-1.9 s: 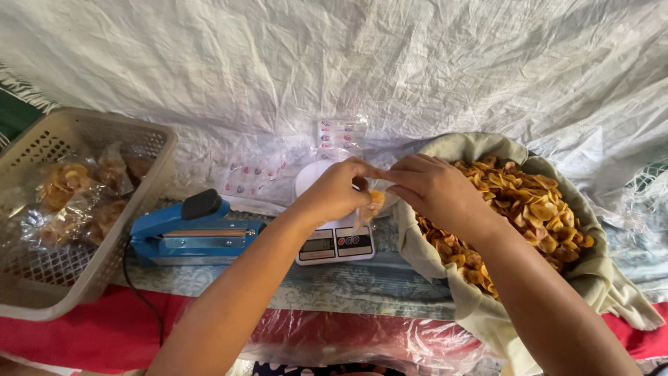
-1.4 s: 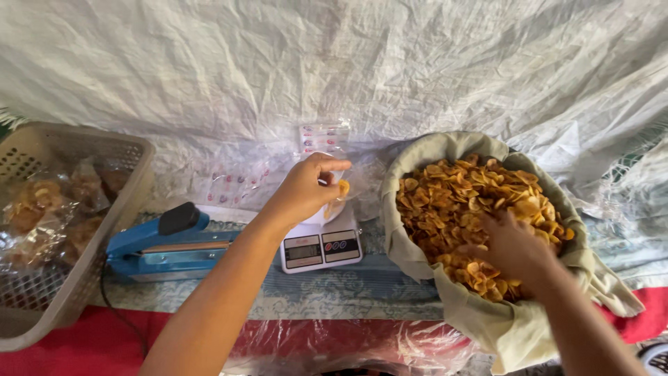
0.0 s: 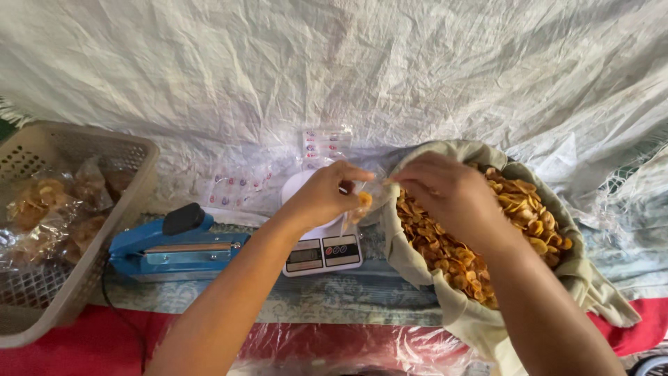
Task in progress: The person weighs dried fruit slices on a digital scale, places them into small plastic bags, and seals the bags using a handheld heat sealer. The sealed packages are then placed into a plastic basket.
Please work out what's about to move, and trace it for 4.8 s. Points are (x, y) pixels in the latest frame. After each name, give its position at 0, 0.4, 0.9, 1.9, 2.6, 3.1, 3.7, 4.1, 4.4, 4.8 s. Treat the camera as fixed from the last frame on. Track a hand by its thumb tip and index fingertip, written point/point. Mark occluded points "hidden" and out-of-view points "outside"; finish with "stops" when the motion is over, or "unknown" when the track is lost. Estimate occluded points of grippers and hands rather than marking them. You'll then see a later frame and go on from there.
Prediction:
small clear plastic bag of fruit slices: (359, 205) (341, 196) (343, 194) (339, 194) (352, 201) (357, 203) (351, 197) (352, 199) (353, 201) (363, 204)
left hand: (362, 201)/(369, 177) (345, 190)/(354, 167) (341, 190)/(351, 169) (342, 193)/(348, 168) (350, 198)/(363, 175) (354, 201)/(366, 178) (346, 194)/(359, 172) (348, 198)/(361, 176) (350, 200)/(363, 176) (358, 201)/(370, 178)
right hand: (405, 185)/(398, 178) (478, 195)/(476, 185) (509, 235)/(508, 218) (456, 197)/(454, 188) (483, 209)/(482, 202) (376, 190)/(368, 177) (472, 233)/(468, 220) (459, 226)/(459, 211) (461, 204)/(462, 199) (389, 194)/(378, 179)

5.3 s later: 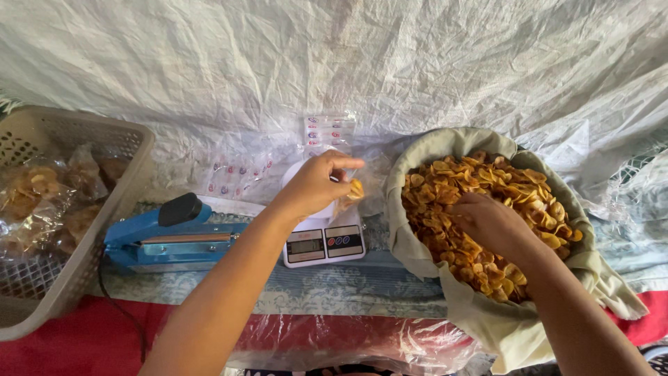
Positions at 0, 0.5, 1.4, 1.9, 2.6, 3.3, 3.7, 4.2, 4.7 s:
left hand: (348, 189)/(362, 166) (355, 192)/(367, 167) (346, 176)/(359, 160) (350, 188)/(364, 170) (345, 183)/(356, 165) (348, 189)/(359, 170) (356, 194)/(369, 173) (354, 190)/(363, 169) (349, 191)/(364, 168)
right hand: (458, 223)/(448, 212) (391, 189)/(375, 170) (466, 208)/(466, 201) (463, 190)/(458, 181) (473, 173)/(473, 165) (489, 192)/(493, 185) (385, 190)/(384, 184) (379, 198)/(371, 180) (373, 175)/(375, 177)

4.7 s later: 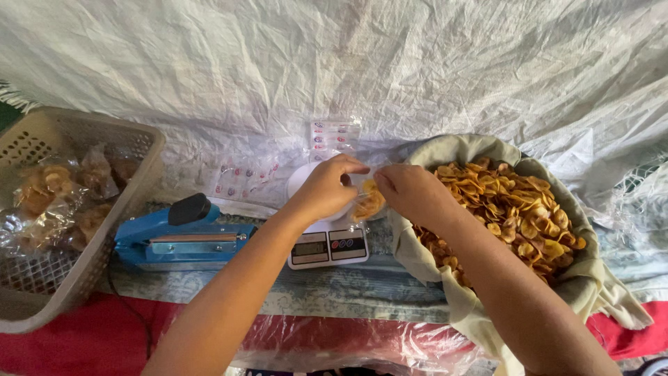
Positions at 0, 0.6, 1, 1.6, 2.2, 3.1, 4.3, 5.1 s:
small clear plastic bag of fruit slices: (366, 200) (357, 189) (366, 193) (362, 188) (330, 183) (332, 184) (353, 206) (342, 196)
left hand: (354, 192)/(369, 170) (352, 183)/(361, 166) (361, 190)/(373, 170) (337, 181)/(357, 169) (323, 180)/(331, 172) (321, 197)/(331, 185) (348, 191)/(361, 177) (339, 180)/(349, 167)
right hand: (378, 177)/(380, 179) (478, 181)/(480, 176) (429, 173)/(421, 171) (388, 185)/(376, 175) (374, 195)/(348, 183) (480, 185)/(474, 177) (376, 193)/(366, 181) (471, 171)/(468, 166)

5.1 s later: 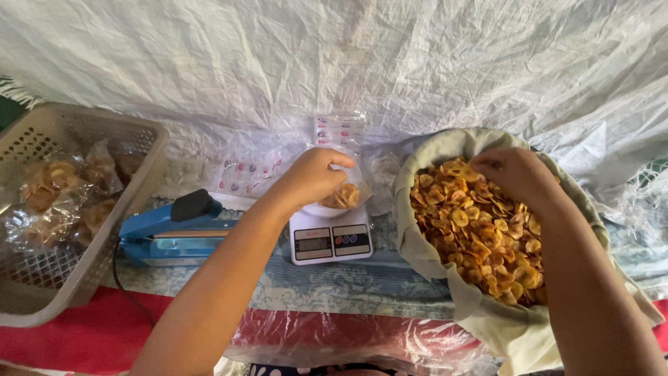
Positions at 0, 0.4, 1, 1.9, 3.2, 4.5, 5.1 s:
small clear plastic bag of fruit slices: (344, 194) (351, 197) (319, 180) (319, 180) (341, 187) (344, 192) (344, 192)
yellow dried fruit slice: (472, 165) (369, 179) hidden hidden hidden hidden hidden
left hand: (341, 178)/(351, 165) (346, 180)/(357, 171) (310, 184)/(323, 169) (315, 202)/(322, 191) (338, 173)/(343, 154) (343, 178)/(351, 161) (342, 180)/(351, 162)
right hand: (476, 169)/(472, 164) (382, 179)/(374, 169) (394, 179)/(387, 169) (469, 163)/(460, 154) (468, 191)/(472, 180) (449, 181)/(452, 166) (453, 163)/(451, 160)

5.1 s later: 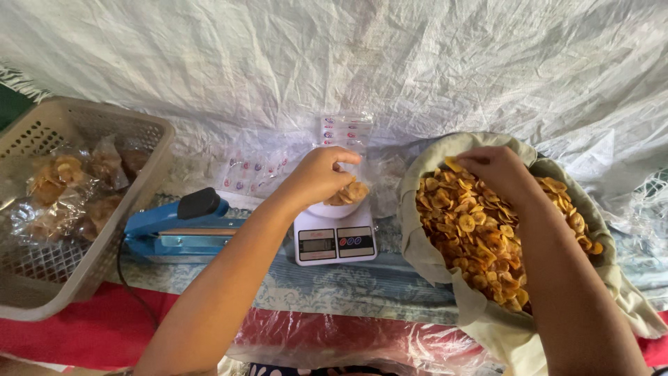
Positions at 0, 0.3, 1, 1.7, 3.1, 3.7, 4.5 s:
small clear plastic bag of fruit slices: (350, 191) (352, 191) (335, 176) (329, 182) (328, 181) (328, 181) (328, 189)
yellow dried fruit slice: (452, 164) (386, 174) hidden hidden hidden hidden hidden
left hand: (348, 179)/(358, 161) (347, 180)/(361, 163) (311, 163)/(329, 154) (329, 209)/(342, 195) (329, 198)/(339, 186) (323, 193)/(332, 181) (306, 195)/(312, 185)
right hand: (460, 165)/(457, 161) (399, 173)/(390, 166) (354, 166)/(353, 167) (380, 194)/(373, 188) (464, 216)/(459, 210) (473, 215)/(468, 206) (351, 194)/(346, 185)

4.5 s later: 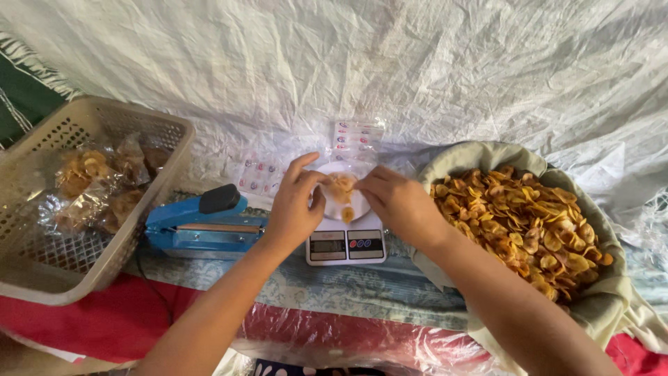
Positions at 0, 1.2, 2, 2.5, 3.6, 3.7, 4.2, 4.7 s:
small clear plastic bag of fruit slices: (340, 187) (340, 187) (344, 189) (356, 186) (353, 191) stops
left hand: (319, 192)/(325, 183) (337, 217)/(346, 214) (335, 184)/(339, 182) (364, 157)/(352, 161) (349, 171)/(358, 158) (349, 171)/(359, 160) (346, 174)/(357, 159) (345, 175)/(357, 161)
right hand: (364, 192)/(359, 184) (376, 220)/(357, 210) (360, 200)/(359, 197) (500, 190)/(501, 190) (495, 223)/(505, 216) (496, 215)/(500, 214) (504, 211)/(500, 199) (513, 203)/(513, 196)

